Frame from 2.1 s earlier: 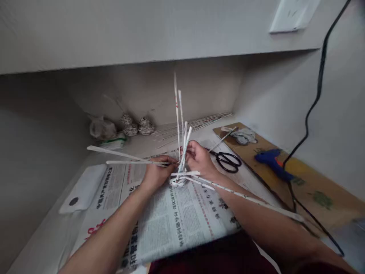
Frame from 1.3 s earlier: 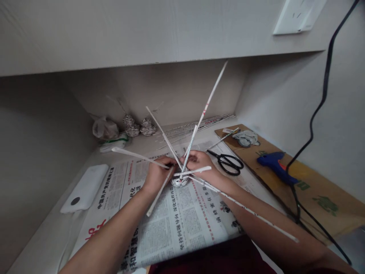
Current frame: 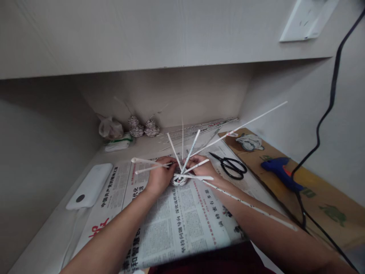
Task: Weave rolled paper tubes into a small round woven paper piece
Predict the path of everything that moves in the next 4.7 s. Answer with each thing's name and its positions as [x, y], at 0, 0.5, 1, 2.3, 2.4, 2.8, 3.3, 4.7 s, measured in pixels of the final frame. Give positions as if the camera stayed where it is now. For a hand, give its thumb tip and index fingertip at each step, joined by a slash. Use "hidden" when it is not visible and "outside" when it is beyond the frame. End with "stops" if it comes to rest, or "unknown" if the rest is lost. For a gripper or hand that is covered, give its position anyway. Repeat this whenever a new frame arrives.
small round woven paper piece with protruding tubes: [180, 178] [180, 179] [180, 179] [182, 184] [182, 184] [182, 183] [171, 180] [166, 165]
left hand: [175, 164]/[178, 163] [176, 164]/[180, 164] [174, 164]/[178, 164] [179, 169]/[180, 168] [180, 169]/[181, 169] [185, 168]/[184, 169] [173, 167]/[176, 165] [159, 154]/[163, 151]
right hand: [183, 160]/[185, 164] [189, 161]/[187, 161] [187, 168]/[188, 174] [184, 169]/[183, 169] [183, 168]/[184, 170] [183, 167]/[181, 167] [180, 168]/[176, 160] [174, 156]/[175, 157]

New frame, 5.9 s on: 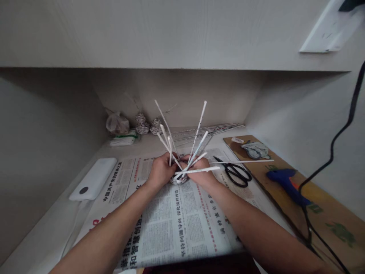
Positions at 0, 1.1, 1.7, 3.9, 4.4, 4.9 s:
small round woven paper piece with protruding tubes: [180, 177] [179, 180] [180, 179] [172, 165] [169, 163] [175, 173]
left hand: [176, 164]/[179, 159] [178, 170]/[181, 171] [181, 164]/[181, 161] [173, 157]/[169, 156] [170, 156]/[169, 155] [174, 160]/[175, 159]

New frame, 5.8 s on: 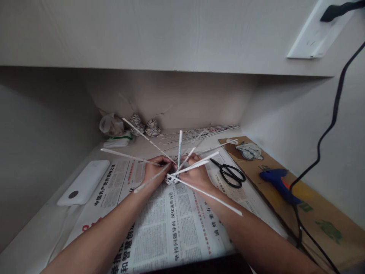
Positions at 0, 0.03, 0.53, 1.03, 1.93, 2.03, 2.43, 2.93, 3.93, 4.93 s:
right hand: [178, 167]/[178, 162] [178, 167]/[178, 162] [180, 163]/[179, 160] [181, 158]/[183, 156] [177, 164]/[178, 160] [177, 163]/[177, 161] [181, 163]/[182, 160] [184, 154]/[185, 160] [182, 166]/[181, 165] [184, 170]/[180, 170]

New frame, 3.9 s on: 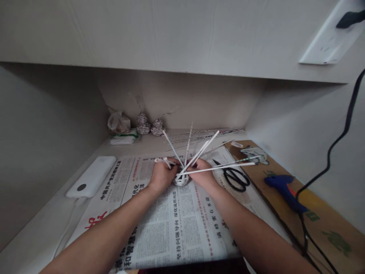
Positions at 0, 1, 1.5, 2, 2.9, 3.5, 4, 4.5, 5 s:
small round woven paper piece with protruding tubes: [181, 178] [182, 181] [182, 182] [181, 182] [180, 183] [180, 185] [180, 187] [178, 179] [178, 181]
left hand: [175, 166]/[182, 164] [181, 167]/[183, 164] [180, 168]/[184, 164] [177, 175]/[182, 171] [173, 168]/[179, 167] [176, 170]/[180, 169] [183, 172]/[186, 172] [176, 165]/[177, 165] [176, 166]/[179, 166]
right hand: [186, 166]/[185, 165] [188, 170]/[184, 170] [189, 170]/[188, 169] [189, 171]/[184, 170] [188, 172]/[182, 172] [185, 168]/[178, 169] [181, 169]/[177, 172] [186, 166]/[184, 162] [184, 167]/[186, 164]

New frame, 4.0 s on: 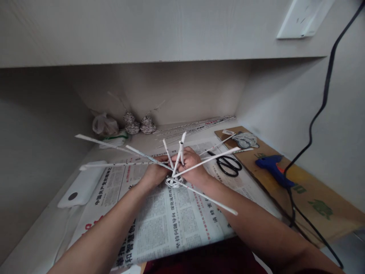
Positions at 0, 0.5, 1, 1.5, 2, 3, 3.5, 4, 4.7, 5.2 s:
small round woven paper piece with protruding tubes: [173, 181] [171, 174] [172, 175] [172, 177] [172, 176] [172, 173] [171, 173] [171, 173] stops
left hand: [176, 166]/[178, 166] [168, 160]/[169, 161] [168, 161]/[171, 161] [171, 161]/[174, 162] [170, 162]/[172, 161] [166, 157]/[170, 156] [166, 159]/[171, 160] [167, 160]/[172, 159] [168, 162]/[170, 162] [170, 162]/[173, 164]
right hand: [173, 163]/[169, 167] [178, 160]/[175, 157] [176, 162]/[178, 158] [178, 162]/[179, 161] [178, 157]/[176, 156] [179, 149]/[182, 148] [175, 153]/[178, 159] [174, 159]/[176, 156] stops

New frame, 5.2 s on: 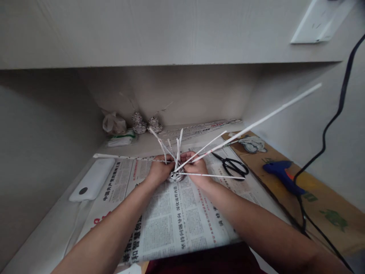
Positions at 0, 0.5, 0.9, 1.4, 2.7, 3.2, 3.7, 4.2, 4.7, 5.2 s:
small round woven paper piece with protruding tubes: [176, 176] [173, 170] [175, 173] [174, 174] [174, 175] [172, 177] [173, 180] [174, 178] [171, 168] [172, 168]
left hand: [177, 163]/[179, 164] [168, 157]/[171, 158] [171, 159]/[174, 160] [171, 156]/[174, 156] [174, 162]/[178, 158] [172, 178]/[181, 160] [171, 166]/[177, 161] [173, 162]/[177, 161] [167, 156]/[172, 155] [168, 160]/[176, 160]
right hand: [182, 163]/[181, 158] [180, 155]/[183, 158] [176, 160]/[179, 159] [179, 160]/[180, 161] [178, 163]/[179, 162] unknown

